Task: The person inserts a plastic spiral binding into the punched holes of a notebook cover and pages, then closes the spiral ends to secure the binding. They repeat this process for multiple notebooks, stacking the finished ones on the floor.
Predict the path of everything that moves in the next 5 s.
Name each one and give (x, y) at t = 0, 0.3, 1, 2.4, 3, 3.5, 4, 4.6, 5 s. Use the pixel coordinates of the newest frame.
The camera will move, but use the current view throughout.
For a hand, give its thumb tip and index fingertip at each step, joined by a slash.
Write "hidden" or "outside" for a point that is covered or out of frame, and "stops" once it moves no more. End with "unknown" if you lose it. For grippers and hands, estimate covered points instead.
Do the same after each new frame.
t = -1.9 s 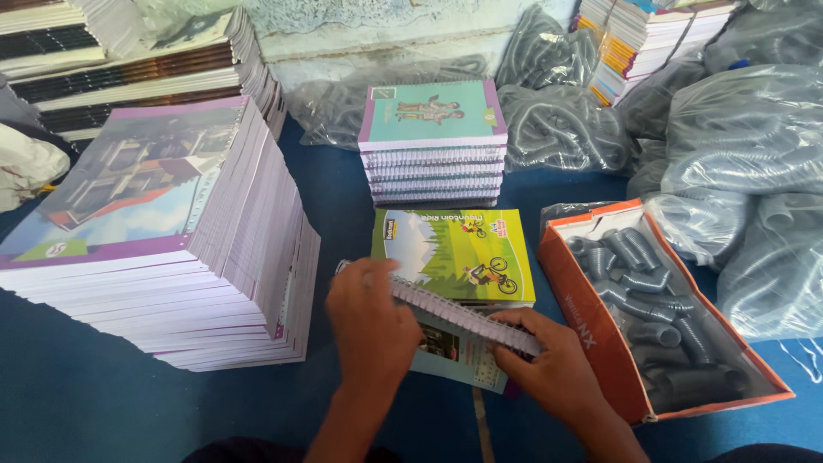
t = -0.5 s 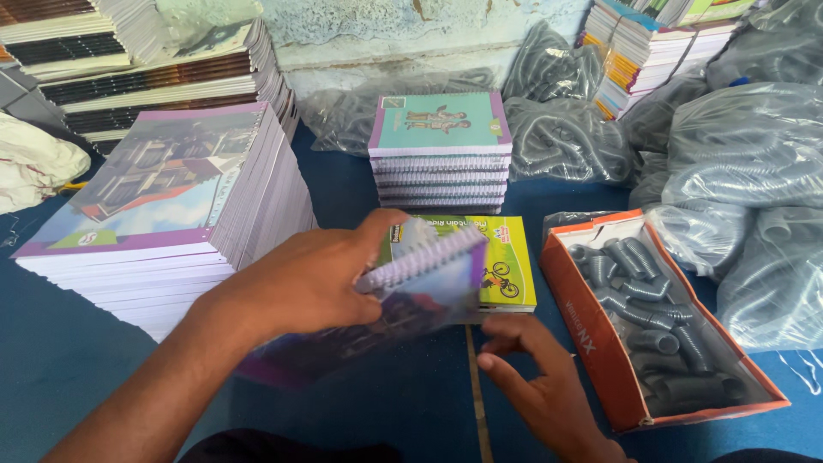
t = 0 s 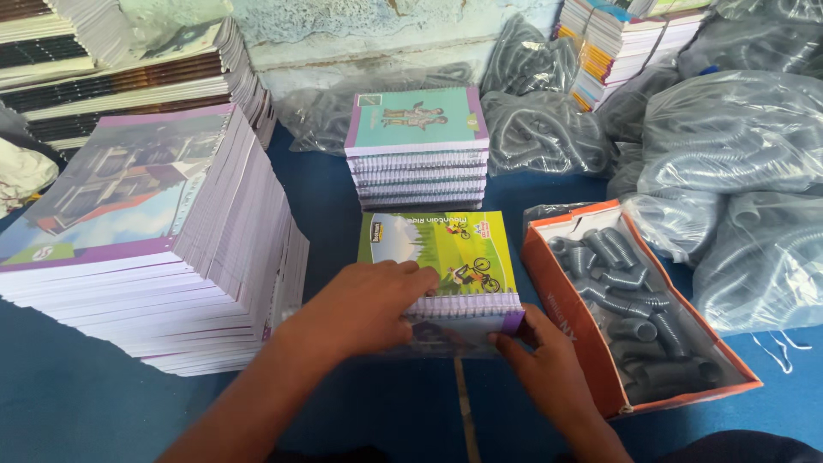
left hand: (403, 331)/(425, 290) (426, 320)/(444, 288) (481, 323)/(489, 273) (506, 310)/(510, 296) (500, 311)/(509, 305) (503, 315)/(511, 310) (497, 303)/(512, 288) (508, 311)/(518, 297) (501, 304)/(516, 284)
right hand: (493, 337)/(496, 315) (521, 324)/(532, 293) (525, 309)/(518, 303) (519, 316)/(512, 311) (520, 312)/(513, 311) (528, 306)/(518, 302) (530, 302)/(516, 296) stops

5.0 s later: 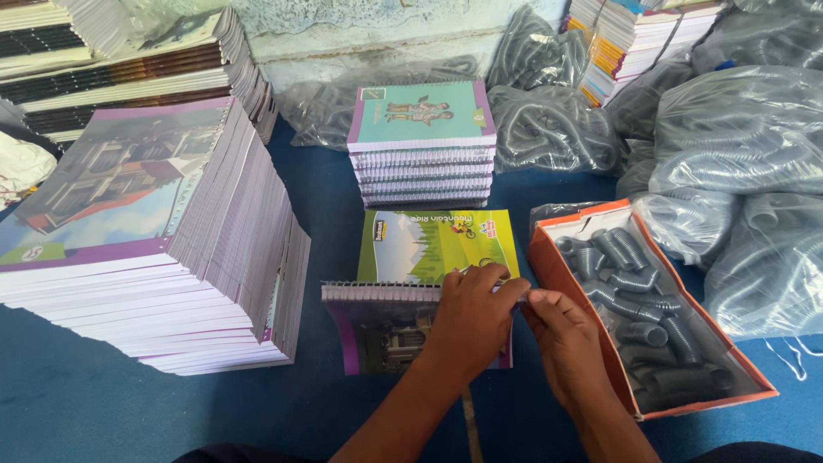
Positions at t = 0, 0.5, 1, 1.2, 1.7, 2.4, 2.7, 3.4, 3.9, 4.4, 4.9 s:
spiral-bound purple notebook with house cover: (418, 328) (418, 328) (431, 323) (430, 319) (436, 325) (442, 246) (446, 227) (441, 237) (436, 239) (452, 248) (469, 211)
left hand: (510, 303)/(525, 283) (505, 305)/(515, 270) (361, 312)/(345, 252) (357, 312)/(321, 269) (366, 324)/(360, 304) (360, 241)/(355, 226) (372, 227)/(366, 214) (381, 253)/(374, 233) (383, 254)/(377, 233) (376, 256)/(334, 222) (361, 310)/(427, 310)
right hand: (539, 295)/(528, 296) (527, 316)/(529, 279) (504, 307)/(501, 298) (507, 301)/(503, 292) (501, 317)/(510, 297) (515, 244)/(522, 228) (512, 225)/(519, 209) (526, 198)/(539, 162) (442, 223)/(421, 185) (452, 222)/(439, 204) (507, 192)/(510, 182)

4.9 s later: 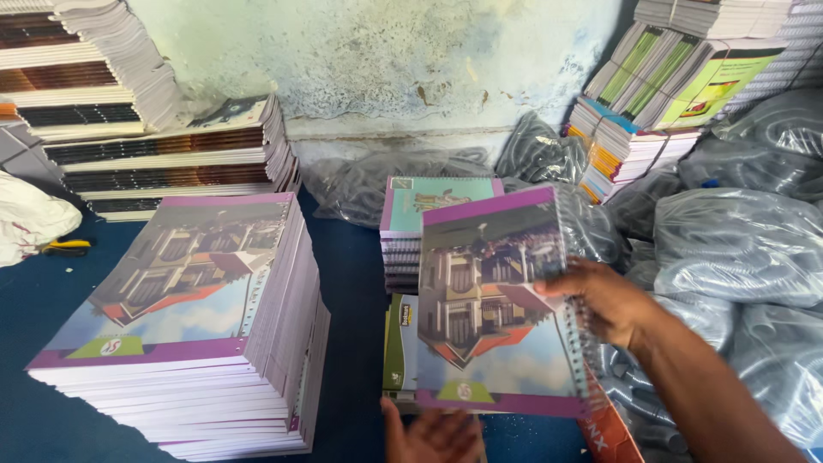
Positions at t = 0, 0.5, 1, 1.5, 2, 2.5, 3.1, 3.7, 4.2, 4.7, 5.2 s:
spiral-bound purple notebook with house cover: (502, 302) (492, 357) (487, 378) (483, 385) (474, 255) (453, 194) (451, 208) stops
left hand: (383, 395)/(449, 398) (457, 400)/(438, 383) (441, 412)/(428, 386) (415, 408)/(410, 374) (406, 256)/(408, 241) (405, 182)/(403, 167) (401, 201)/(396, 193) (404, 200)/(403, 195) (395, 209)/(387, 210) (399, 205)/(365, 189) (439, 333)/(430, 318)
right hand: (542, 289)/(539, 276) (529, 370)/(520, 358) (587, 370)/(561, 382) (559, 390)/(550, 393) (551, 278)/(540, 276) (510, 216)/(507, 217) (508, 226)/(508, 231) (507, 228)/(510, 234) (505, 228)/(506, 242) (511, 218)/(515, 237) (505, 332)/(510, 325)

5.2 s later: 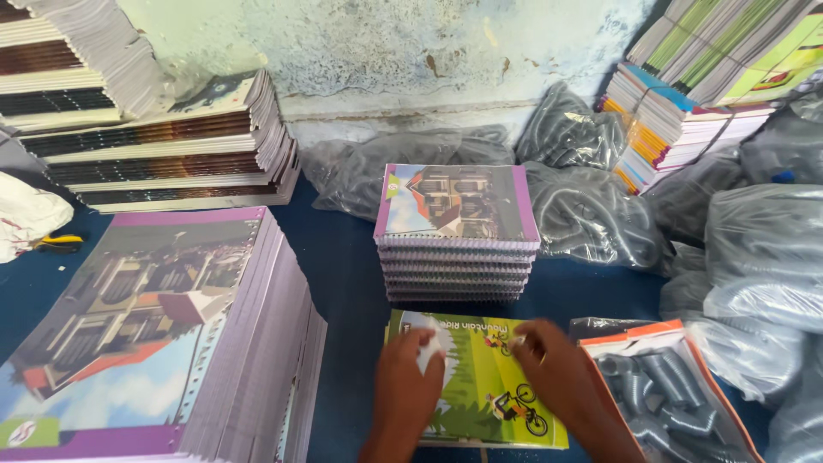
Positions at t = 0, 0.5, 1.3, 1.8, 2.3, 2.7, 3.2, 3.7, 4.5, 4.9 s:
unbound punched purple notebook with house cover: (134, 322) (134, 322) (134, 322) (134, 322) (134, 322) (134, 322) (134, 322) (134, 322) (151, 316) (152, 314)
left hand: (442, 355)/(432, 335) (431, 409)/(423, 378) (199, 445)/(195, 360) (198, 450)/(197, 365) (178, 461)/(194, 374) (186, 459)/(199, 372) (185, 455)/(198, 366) (185, 462)/(196, 366) outside/(196, 370) outside/(201, 366)
right hand: (519, 349)/(525, 340) (493, 387)/(505, 376) (493, 389)/(504, 373) (495, 389)/(505, 373) (426, 370)/(431, 365) (265, 437)/(273, 432) (225, 443)/(242, 430) (224, 443)/(242, 430) (224, 442)/(244, 425) (228, 441)/(247, 424)

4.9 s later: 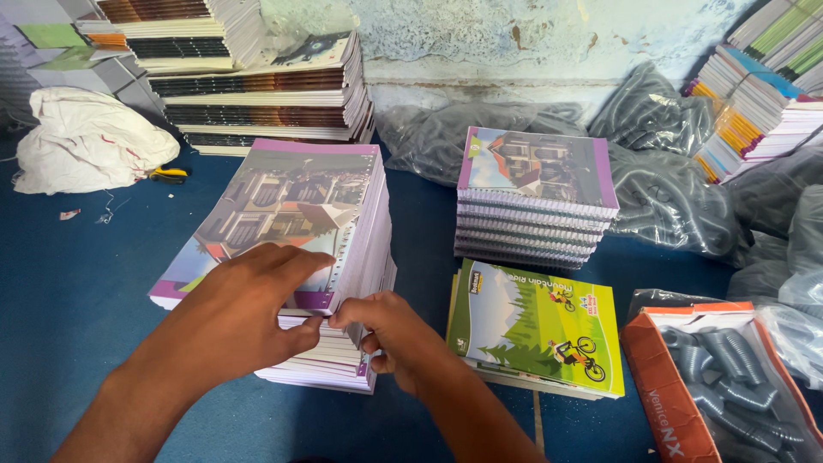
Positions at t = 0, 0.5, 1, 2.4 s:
left hand: (318, 335)/(330, 255) (320, 326)/(335, 244) (315, 304)/(323, 232) (246, 254)/(262, 248)
right hand: (339, 322)/(346, 319) (338, 318)/(347, 320) (366, 267)/(374, 290) (349, 224)/(334, 265)

